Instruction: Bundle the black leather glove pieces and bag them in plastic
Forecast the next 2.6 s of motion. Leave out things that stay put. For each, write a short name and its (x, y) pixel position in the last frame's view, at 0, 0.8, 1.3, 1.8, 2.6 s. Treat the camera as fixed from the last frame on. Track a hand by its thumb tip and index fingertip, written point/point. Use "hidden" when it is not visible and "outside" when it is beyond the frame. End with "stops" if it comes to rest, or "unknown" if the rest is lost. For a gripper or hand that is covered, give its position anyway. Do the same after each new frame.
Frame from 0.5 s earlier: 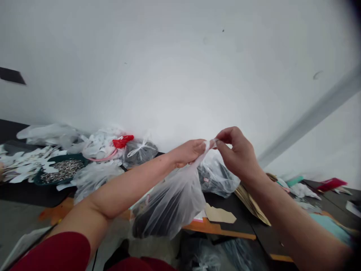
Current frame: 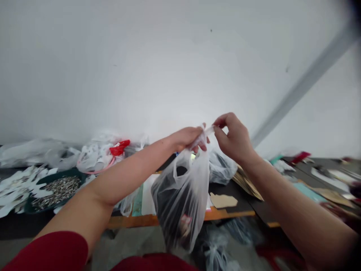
translucent plastic bag of black leather pieces: (180, 199) (168, 183) (169, 174) (167, 174) (165, 174)
left hand: (206, 123)/(208, 141) (188, 145)/(195, 140) (185, 143)/(184, 145) (172, 151)/(173, 149) (173, 152)/(172, 152)
right hand: (217, 127)/(215, 125) (190, 158)/(184, 157) (193, 150)/(193, 148) (179, 138)/(180, 149) (172, 137)/(176, 143)

